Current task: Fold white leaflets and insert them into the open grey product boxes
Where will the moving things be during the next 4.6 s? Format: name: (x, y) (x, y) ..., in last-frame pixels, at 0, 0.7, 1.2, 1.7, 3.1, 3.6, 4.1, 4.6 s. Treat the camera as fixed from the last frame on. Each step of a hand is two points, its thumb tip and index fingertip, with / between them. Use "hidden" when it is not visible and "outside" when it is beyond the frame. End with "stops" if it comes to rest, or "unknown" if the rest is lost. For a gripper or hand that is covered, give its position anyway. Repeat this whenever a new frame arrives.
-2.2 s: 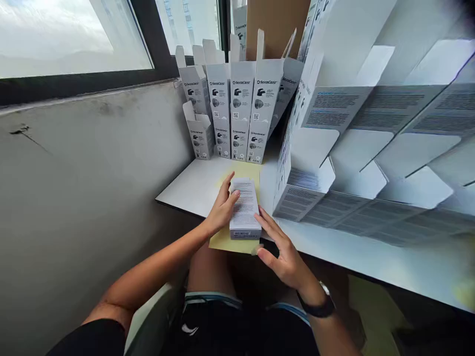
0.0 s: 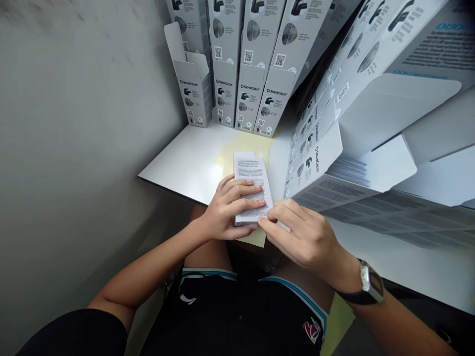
right hand: (268, 219)/(263, 224) (251, 216)/(255, 221) (259, 218)/(252, 206) (266, 218)/(258, 189) (263, 211)/(265, 190) (265, 214)/(268, 199) (270, 214)/(287, 186) (253, 222)/(284, 191)

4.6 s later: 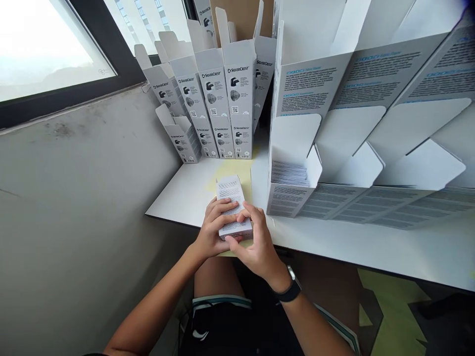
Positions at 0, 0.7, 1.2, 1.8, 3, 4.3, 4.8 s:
grey SilverCrest product box: (233, 206) (234, 206) (233, 207) (234, 210) outside hidden outside
left hand: (243, 236)/(240, 219) (243, 237)/(241, 218) (243, 237)/(240, 218) (240, 241)/(235, 210) (253, 216)/(248, 194) (258, 158)/(258, 156) (259, 158)/(260, 158)
right hand: (233, 232)/(243, 202) (247, 232)/(242, 210) (252, 233)/(237, 216) (250, 239)/(247, 207) (434, 351)/(457, 297) unknown

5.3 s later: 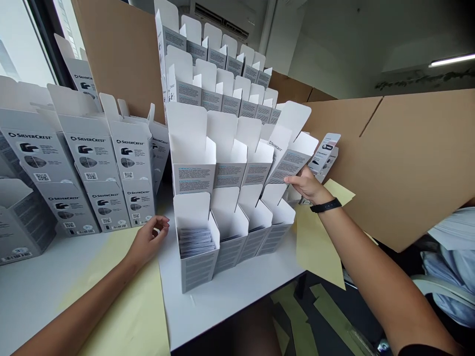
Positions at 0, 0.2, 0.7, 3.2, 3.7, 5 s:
grey SilverCrest product box: (289, 156) (289, 157) (290, 157) (287, 160) (279, 163) (288, 165)
right hand: (282, 178)/(283, 161) (281, 180)/(282, 162) (287, 179)/(282, 158) (284, 181)/(278, 161) (276, 183)/(271, 166) (217, 312)/(232, 310)

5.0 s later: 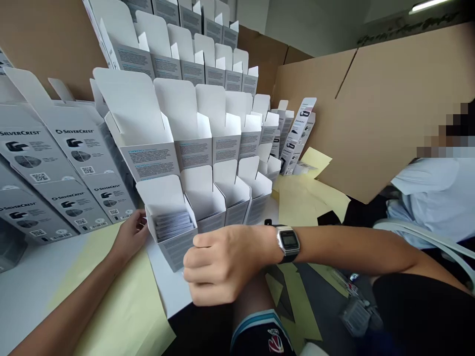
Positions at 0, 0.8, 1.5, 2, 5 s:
grey SilverCrest product box: (9, 245) (9, 245) outside outside (127, 246)
left hand: (150, 227)/(151, 218) (108, 216)/(109, 210) outside outside unknown
right hand: (190, 283)/(207, 278) outside/(108, 333) outside/(108, 331) outside/(110, 329) (284, 308)/(273, 307)

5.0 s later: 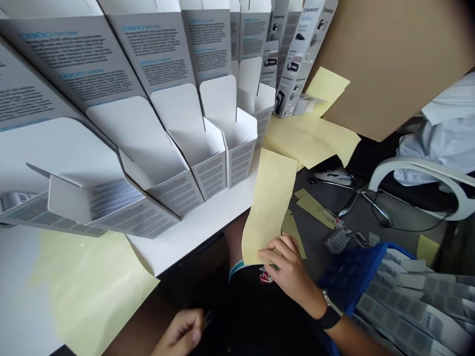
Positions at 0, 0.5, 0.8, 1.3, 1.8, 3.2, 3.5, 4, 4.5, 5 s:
yellow sticker backing sheet: (269, 206) (258, 242) (265, 271) (248, 271) (223, 286) (226, 285) (225, 282) (220, 283) (222, 285) (224, 283)
right hand: (271, 255)/(260, 256) (252, 278)/(248, 285) (287, 252)/(282, 264) (283, 256)/(265, 259) (238, 305)/(221, 287) (220, 315)/(206, 313) (219, 312)/(209, 307) (216, 318)/(205, 316) (216, 322)/(212, 328) (214, 318)/(208, 317)

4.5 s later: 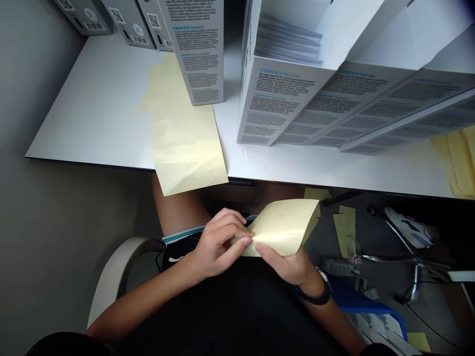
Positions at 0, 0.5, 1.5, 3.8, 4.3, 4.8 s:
yellow sticker backing sheet: (282, 226) (280, 226) (272, 218) hidden hidden hidden
left hand: (251, 238)/(254, 240) (245, 232)/(250, 229) (238, 230)/(240, 223) (180, 98)/(154, 72) (173, 103)/(154, 82) (173, 65)/outside
right hand: (257, 244)/(251, 244) (255, 239)/(248, 234) (256, 246)/(249, 217) unknown

